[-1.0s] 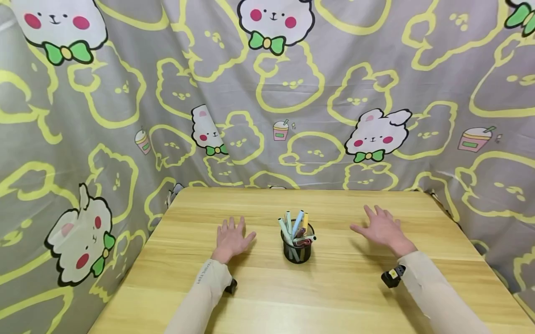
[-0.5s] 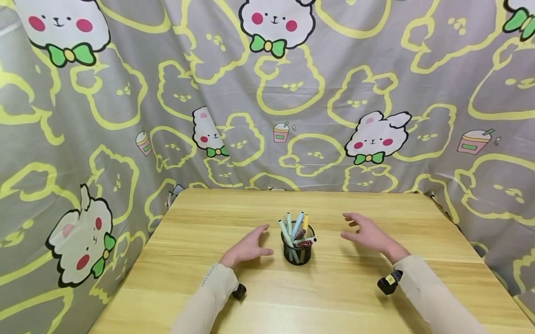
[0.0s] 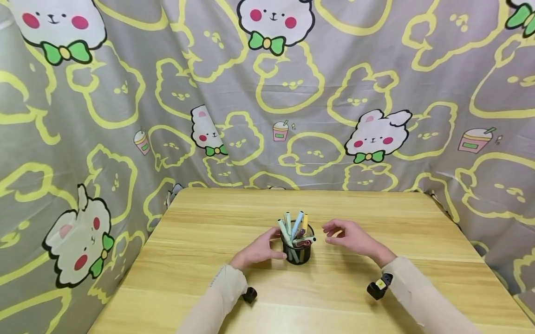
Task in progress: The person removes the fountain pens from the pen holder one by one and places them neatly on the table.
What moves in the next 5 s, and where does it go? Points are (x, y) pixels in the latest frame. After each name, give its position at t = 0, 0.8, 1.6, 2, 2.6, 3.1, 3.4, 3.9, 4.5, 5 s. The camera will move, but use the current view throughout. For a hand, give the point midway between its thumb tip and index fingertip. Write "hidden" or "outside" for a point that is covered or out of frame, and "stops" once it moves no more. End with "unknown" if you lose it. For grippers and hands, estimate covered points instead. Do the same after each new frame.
light green fountain pen: (304, 241) (305, 241) (305, 239) (305, 237) (310, 228) (320, 218) (328, 212) (344, 213) (344, 232) (340, 235)
left hand: (286, 243) (294, 245) stops
right hand: (325, 236) (313, 242) (311, 242) (313, 234) (322, 220) (334, 208) (344, 199) (355, 194) (344, 209) (339, 214)

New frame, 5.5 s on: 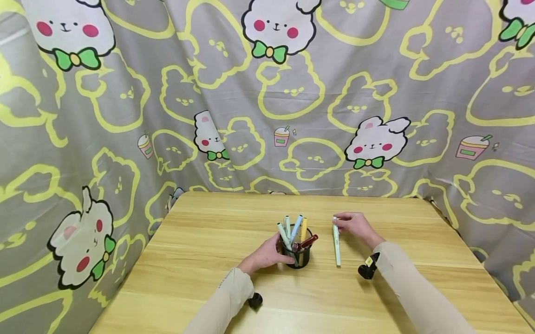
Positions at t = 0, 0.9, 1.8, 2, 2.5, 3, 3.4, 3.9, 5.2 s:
right hand: (336, 220) (334, 227) (332, 230) (333, 230) (336, 232) (334, 232) (335, 231) (332, 228) (314, 240)

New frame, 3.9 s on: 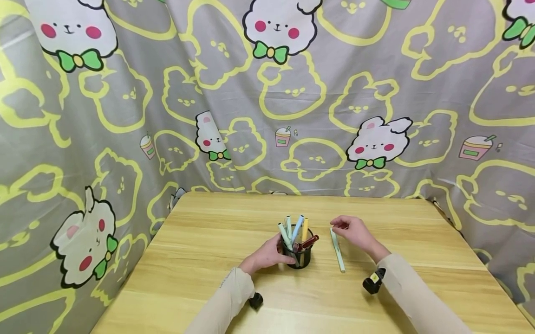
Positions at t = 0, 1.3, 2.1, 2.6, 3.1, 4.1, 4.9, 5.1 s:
dark red fountain pen: (309, 242) (310, 242) (310, 240) (313, 235) (317, 228) (330, 222) (341, 227) (344, 229)
right hand: (333, 228) (315, 241) (314, 238) (321, 228) (331, 214) (344, 200) (350, 204) (350, 206)

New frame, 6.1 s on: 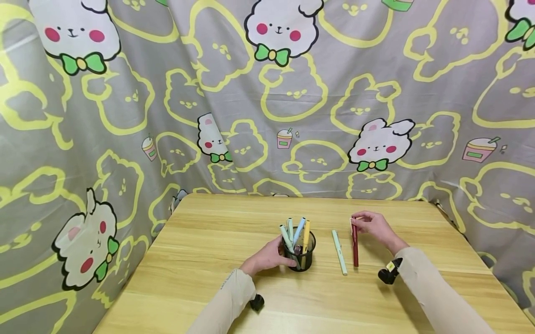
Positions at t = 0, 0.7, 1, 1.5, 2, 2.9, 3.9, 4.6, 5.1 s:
dark red fountain pen: (354, 242) (354, 249) (354, 251) (350, 252) (351, 253) (352, 252) (347, 259) stops
right hand: (354, 221) (351, 226) (349, 229) (345, 232) (345, 233) (345, 233) (346, 229) (327, 228) (315, 226)

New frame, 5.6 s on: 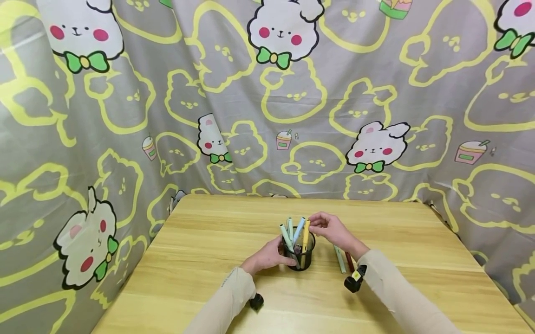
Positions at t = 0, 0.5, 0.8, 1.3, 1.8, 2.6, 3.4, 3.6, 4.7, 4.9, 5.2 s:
yellow fountain pen: (306, 235) (306, 235) (306, 235) (308, 234) (312, 230) (319, 220) (336, 214) (343, 219) (370, 243) (368, 247) (363, 249)
right hand: (310, 226) (307, 226) (306, 226) (310, 224) (316, 215) (328, 199) (345, 193) (349, 196) (367, 220) (367, 224) (362, 227)

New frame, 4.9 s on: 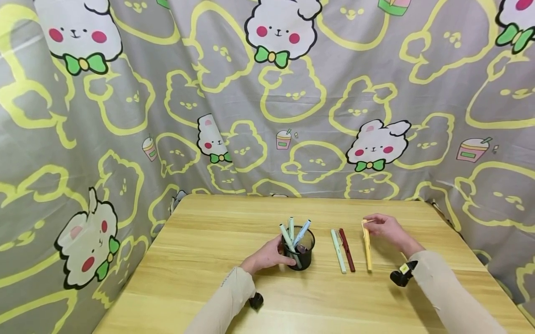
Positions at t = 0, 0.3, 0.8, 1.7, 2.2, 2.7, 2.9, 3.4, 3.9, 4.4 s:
right hand: (367, 223) (362, 226) (357, 229) (353, 231) (352, 232) (353, 233) (353, 231) (346, 229) (328, 237) (314, 243)

